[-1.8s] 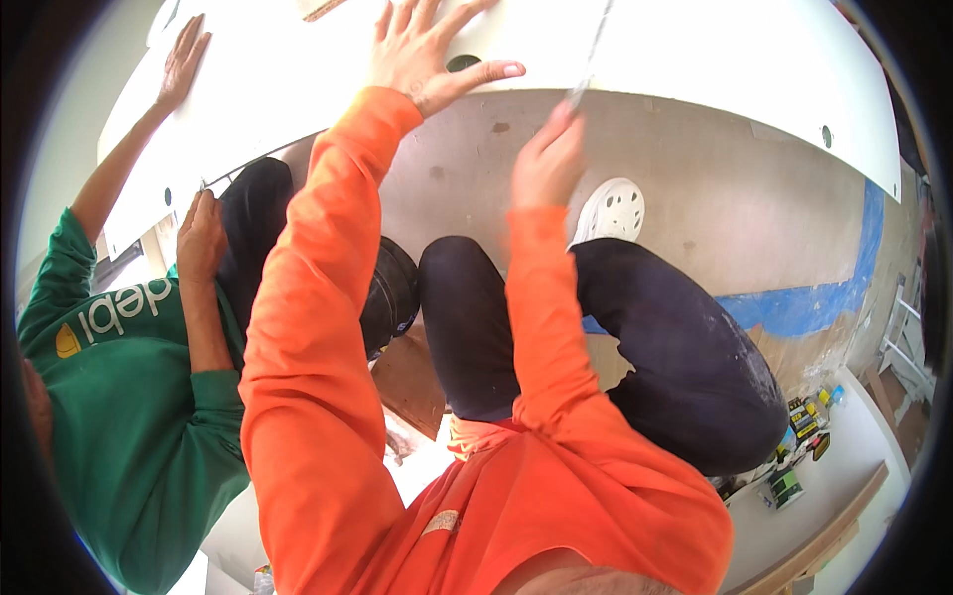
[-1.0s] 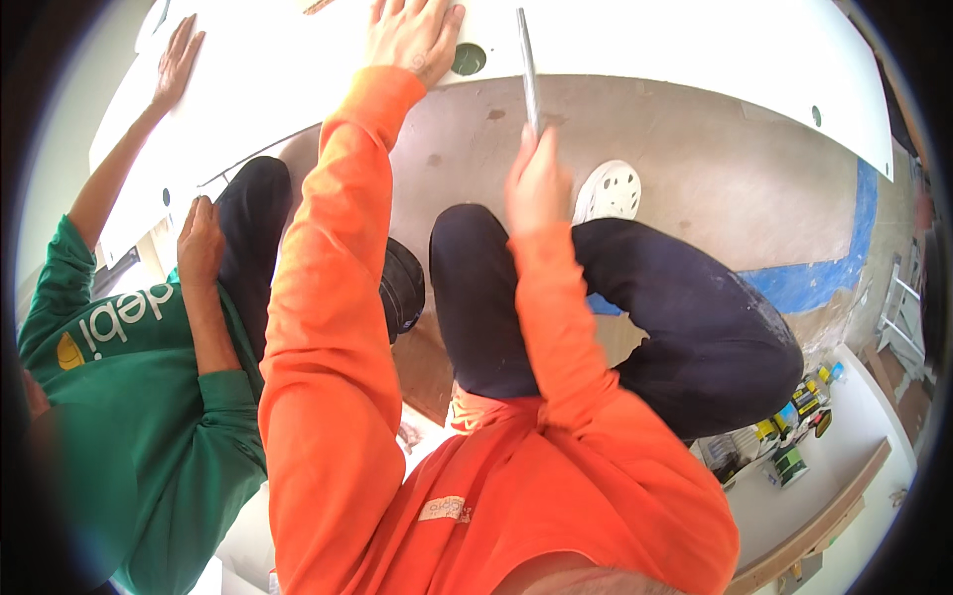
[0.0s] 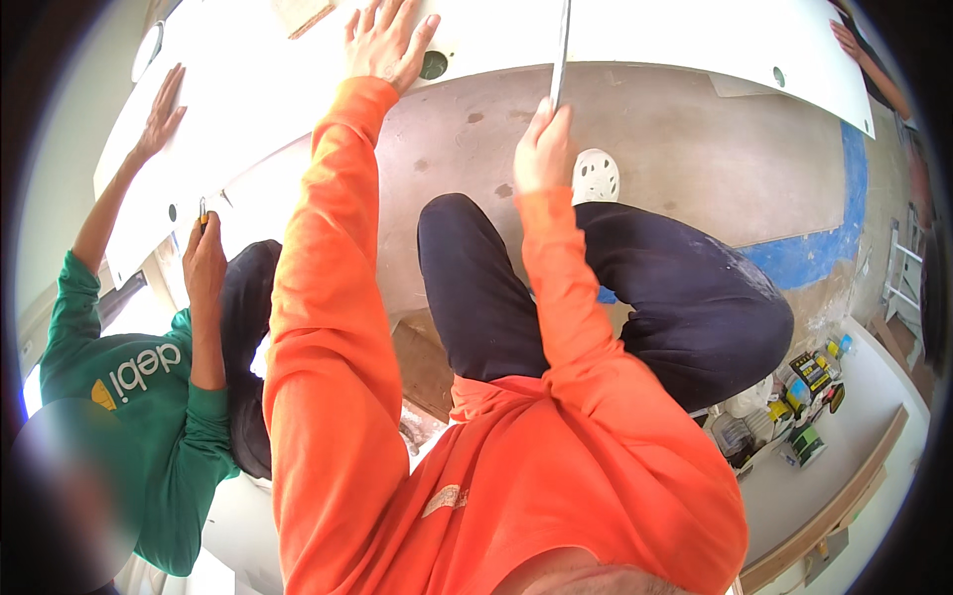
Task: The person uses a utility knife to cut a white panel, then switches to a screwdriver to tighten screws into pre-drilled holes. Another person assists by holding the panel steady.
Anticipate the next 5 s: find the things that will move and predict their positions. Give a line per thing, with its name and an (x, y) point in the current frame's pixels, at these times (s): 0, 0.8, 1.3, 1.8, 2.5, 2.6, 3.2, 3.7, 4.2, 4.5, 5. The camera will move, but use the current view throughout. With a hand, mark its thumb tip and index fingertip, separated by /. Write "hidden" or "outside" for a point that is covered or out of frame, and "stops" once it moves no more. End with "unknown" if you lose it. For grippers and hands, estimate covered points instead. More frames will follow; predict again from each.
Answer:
metal file with black and yellow handle: (557, 86) (556, 118) (597, 86) (611, 88) (595, 124) (637, 125) (638, 114) (627, 105) (612, 104) (608, 102) (578, 100)
right hand: (540, 105)/(546, 118) (547, 128)/(545, 143) (584, 96)/(580, 118) (595, 103)/(593, 123) (595, 132)/(588, 155) (626, 131)/(609, 152) (640, 125)/(620, 143) (627, 117)/(612, 136) (614, 115)/(592, 132) (609, 113)/(586, 128) (578, 118)/(558, 133)

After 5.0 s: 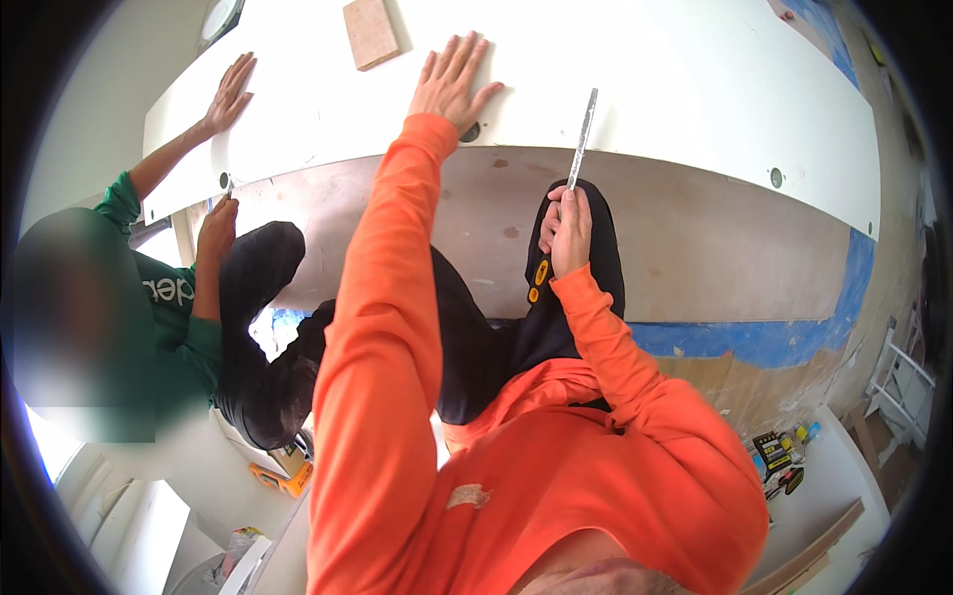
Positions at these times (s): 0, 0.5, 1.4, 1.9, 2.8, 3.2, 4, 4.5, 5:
metal file with black and yellow handle: (573, 177) (553, 167) (557, 178) (537, 187) (486, 179) (526, 157) (512, 167) (592, 197) (591, 191)
left hand: (497, 85)/(482, 41) (500, 85)/(485, 42) (488, 75)/(474, 85) (478, 86)/(473, 84) (444, 51)/(427, 35) (449, 50)/(431, 33) (457, 57)/(443, 36) (498, 134)/(503, 119) (499, 144)/(501, 142)
right hand: (569, 192)/(551, 201) (547, 184)/(528, 189) (542, 194)/(527, 196) (525, 202)/(513, 205) (480, 192)/(482, 200) (507, 177)/(504, 188) (509, 173)/(508, 187) (588, 204)/(566, 213) (587, 202)/(566, 210)

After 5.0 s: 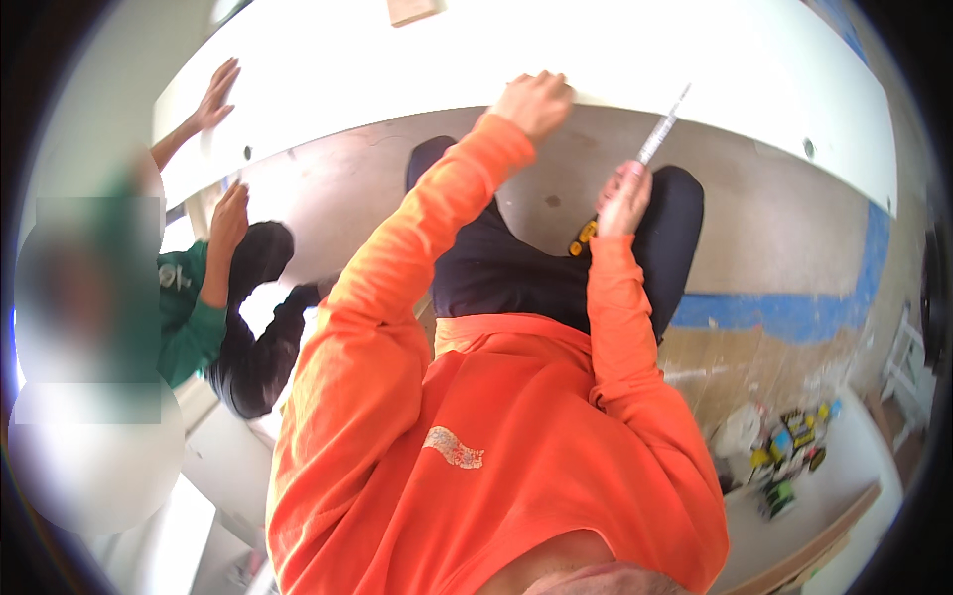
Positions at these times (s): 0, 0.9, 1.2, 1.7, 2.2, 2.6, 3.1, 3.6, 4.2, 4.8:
metal file with black and yellow handle: (645, 155) (674, 62) (647, 35) (658, 42) (664, 42) (664, 40) (665, 42) (667, 40) (672, 40) (664, 44)
left hand: (552, 104)/(554, 103) (361, 121)/(356, 122) (380, 248)/(375, 245) (428, 424)/(425, 404) (426, 511)/(439, 485) (428, 513)/(438, 486) (431, 513)/(434, 488) (430, 507)/(436, 482) (419, 511)/(426, 487) (409, 469)/(422, 410)
right hand: (641, 165)/(620, 173) (675, 70)/(655, 81) (651, 42)/(640, 55) (668, 44)/(649, 56) stops

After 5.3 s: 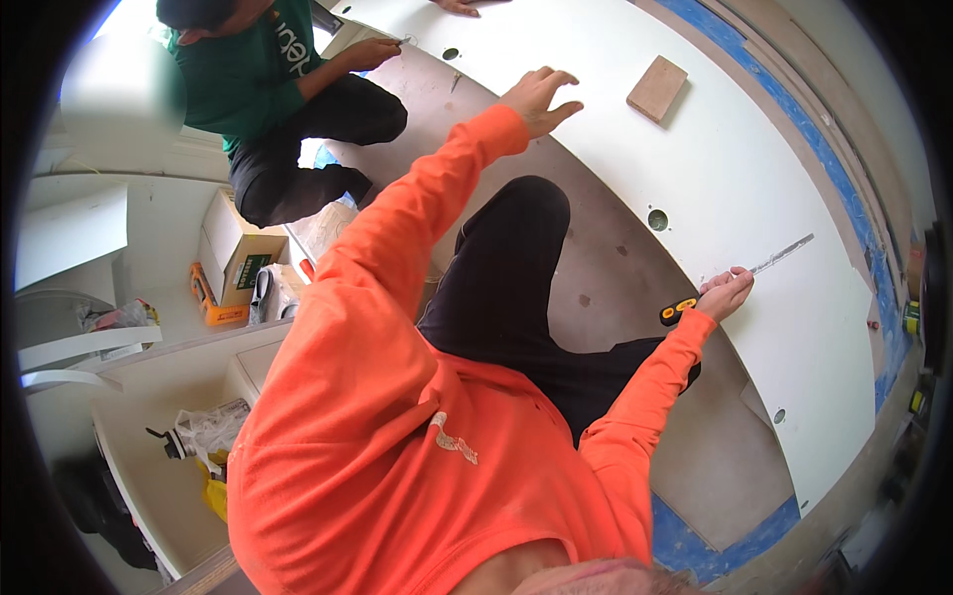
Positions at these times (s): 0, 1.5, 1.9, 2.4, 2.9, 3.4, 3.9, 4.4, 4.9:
metal file with black and yellow handle: (753, 271) (613, 257) (610, 249) (610, 249) (653, 261) (659, 263) (632, 253) (631, 248) (623, 257)
left hand: (584, 112)/(580, 85) (699, 146)/(712, 141) (739, 125)/(744, 104) unknown
right hand: (754, 272)/(734, 268) (600, 261)/(591, 265) (598, 250)/(588, 258) (600, 251)/(598, 259) (625, 256)/(617, 262) (635, 255)/(625, 261) (619, 249)/(612, 255) (625, 249)/(618, 256) (620, 259)/(615, 267)

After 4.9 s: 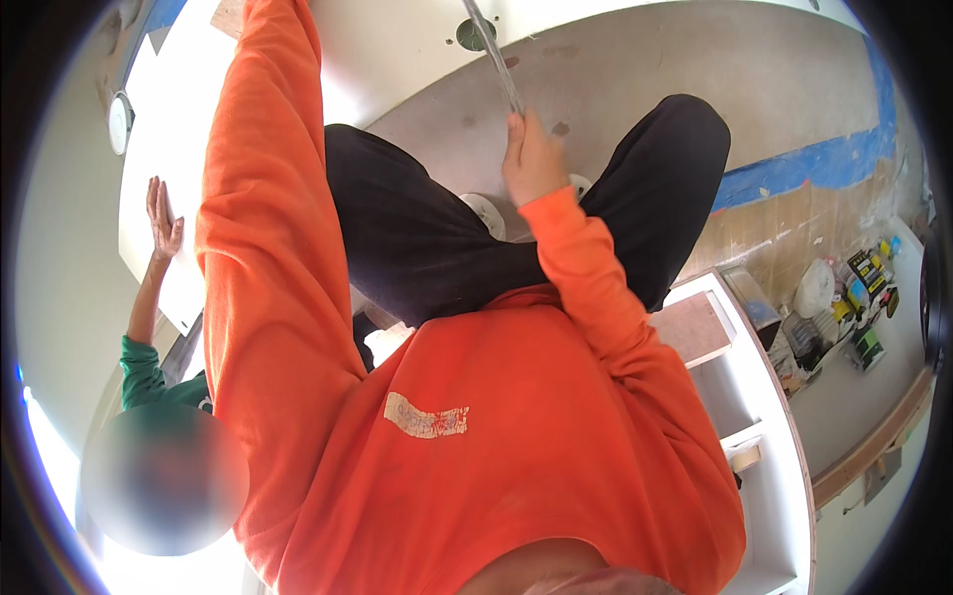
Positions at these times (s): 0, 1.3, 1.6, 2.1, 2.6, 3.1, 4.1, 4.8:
metal file with black and yellow handle: (514, 98) (512, 77) (504, 93) (516, 47) (516, 79) (527, 85) (536, 54) (532, 71)
right hand: (515, 106)/(525, 110) (503, 97)/(515, 112) (498, 103)/(509, 120) (501, 82)/(514, 106) (512, 101)/(524, 115) (522, 96)/(531, 111) (523, 74)/(534, 93) (523, 90)/(532, 114)

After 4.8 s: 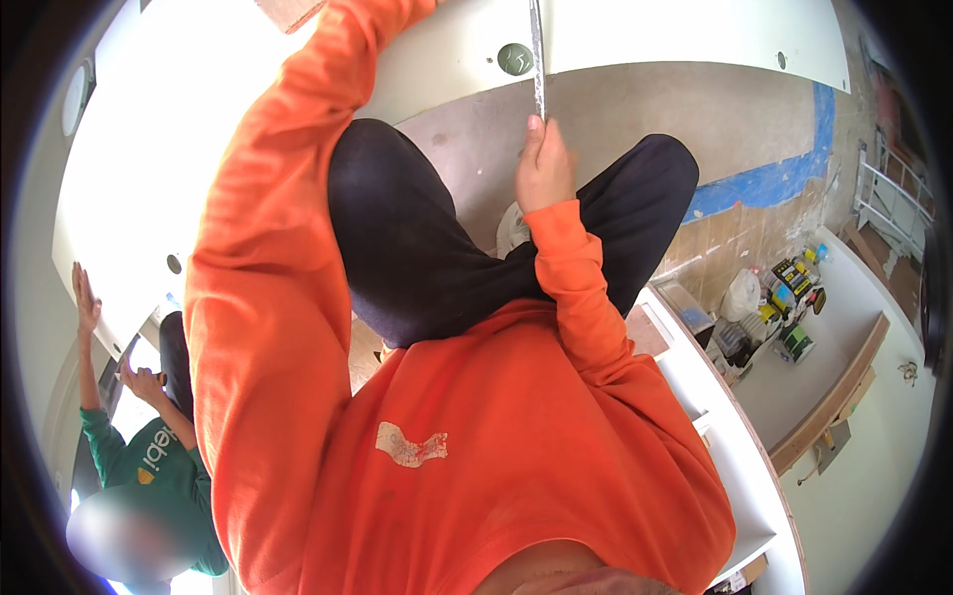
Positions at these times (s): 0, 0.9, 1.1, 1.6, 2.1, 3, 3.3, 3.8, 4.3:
metal file with black and yellow handle: (541, 101) (544, 93) (539, 109) (543, 95) (527, 97) (522, 87) (538, 78) (539, 90) (533, 99)
right hand: (533, 118)/(529, 140) (537, 108)/(536, 129) (529, 126)/(529, 147) (534, 111)/(531, 132) (518, 120)/(518, 131) (514, 103)/(514, 128) (528, 96)/(525, 116) (541, 102)/(532, 123) (522, 115)/(531, 130)

